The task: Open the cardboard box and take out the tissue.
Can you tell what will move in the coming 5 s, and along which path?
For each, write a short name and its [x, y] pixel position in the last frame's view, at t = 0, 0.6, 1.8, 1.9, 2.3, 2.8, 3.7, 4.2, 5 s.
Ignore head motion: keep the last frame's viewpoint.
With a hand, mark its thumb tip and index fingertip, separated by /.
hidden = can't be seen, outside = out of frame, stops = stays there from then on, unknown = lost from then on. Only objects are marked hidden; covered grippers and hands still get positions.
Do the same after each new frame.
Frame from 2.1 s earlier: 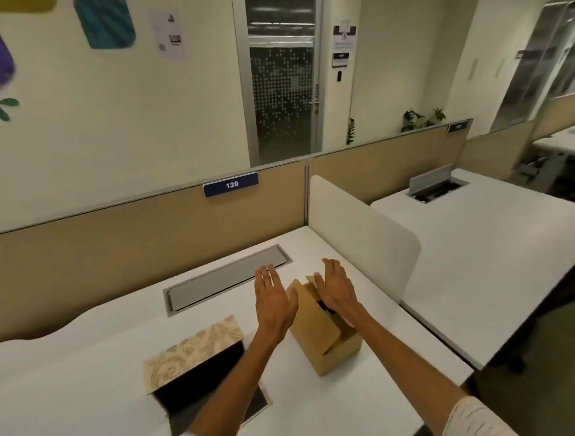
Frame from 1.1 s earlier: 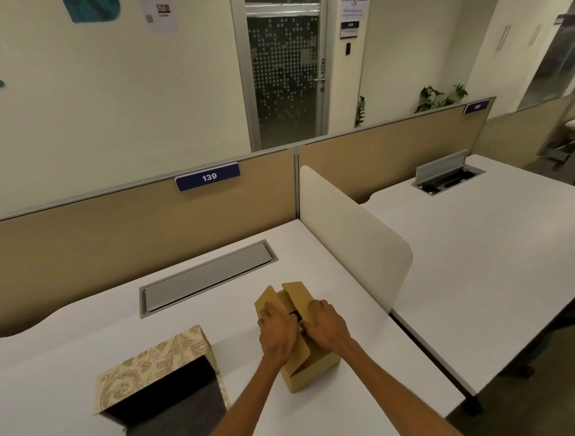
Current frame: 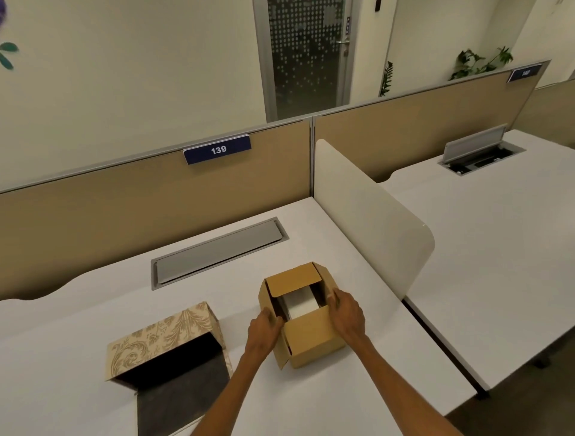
left hand: [282, 317]/[274, 322] [282, 298]/[270, 274] [266, 283]/[277, 245] [269, 283]/[276, 245] [280, 287]/[286, 261] [281, 285]/[288, 264] [305, 305]/[294, 311] [307, 300]/[300, 308] [308, 279]/[306, 290]
right hand: [334, 295]/[335, 291] [330, 297]/[331, 288] [324, 363]/[313, 341] [321, 363]/[310, 341] [316, 358]/[311, 344] [316, 353]/[309, 351] [307, 308]/[325, 311] [303, 312]/[308, 318] [299, 295]/[307, 302]

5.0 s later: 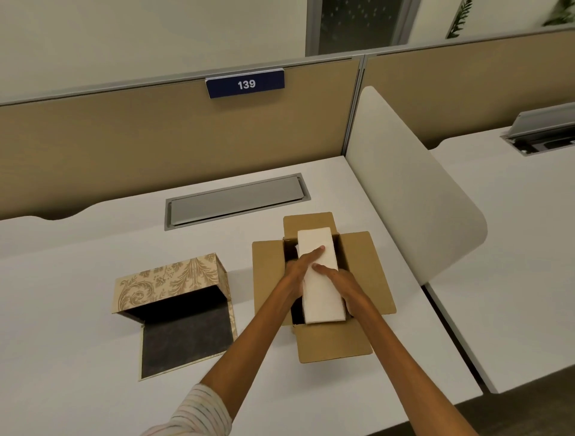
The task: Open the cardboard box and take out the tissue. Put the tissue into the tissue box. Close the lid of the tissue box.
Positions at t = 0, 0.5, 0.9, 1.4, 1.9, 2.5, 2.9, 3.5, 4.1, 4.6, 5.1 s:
stack of white tissues: [321, 275] [291, 250] [194, 273] [145, 321] [172, 330] [170, 328] [174, 327] [176, 324] [175, 324] [173, 326] [163, 334]
left hand: [326, 251]/[321, 260] [282, 222]/[280, 224] [172, 253]/[179, 255] [103, 331]/[111, 319] [142, 325]/[133, 326] [153, 344]/[128, 322] [150, 350]/[159, 307] [156, 347]/[161, 306] [154, 352]/[158, 310] [180, 351]/[166, 320] [156, 323]/[152, 309]
right hand: [313, 265]/[320, 273] [299, 259]/[307, 259] [226, 261]/[237, 266] [173, 291]/[183, 283] [196, 306]/[222, 299] [199, 314]/[226, 298] [210, 336]/[186, 299] [209, 332]/[191, 294] [205, 335]/[195, 294] [188, 345]/[194, 307] [175, 310]/[177, 301]

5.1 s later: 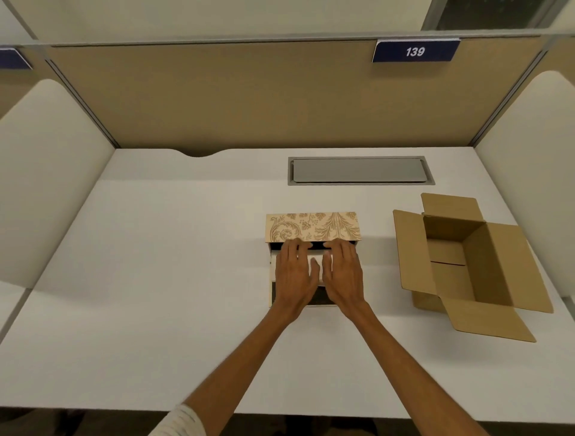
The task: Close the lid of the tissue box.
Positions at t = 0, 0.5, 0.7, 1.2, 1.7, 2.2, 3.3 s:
beige floral tissue box: [313, 243] [310, 243] [310, 244] [311, 262] [312, 268] [312, 273] [313, 278]
left hand: [311, 260]/[306, 247] [296, 227]/[289, 210] [297, 227]/[289, 212] [302, 257]/[288, 239] [311, 282]/[286, 254] [309, 295]/[286, 258] [301, 273]/[277, 244]
right hand: [329, 253]/[329, 246] [320, 225]/[328, 209] [319, 226]/[327, 212] [317, 254]/[329, 235] [317, 279]/[335, 251] [311, 293]/[335, 261] [332, 274]/[344, 256]

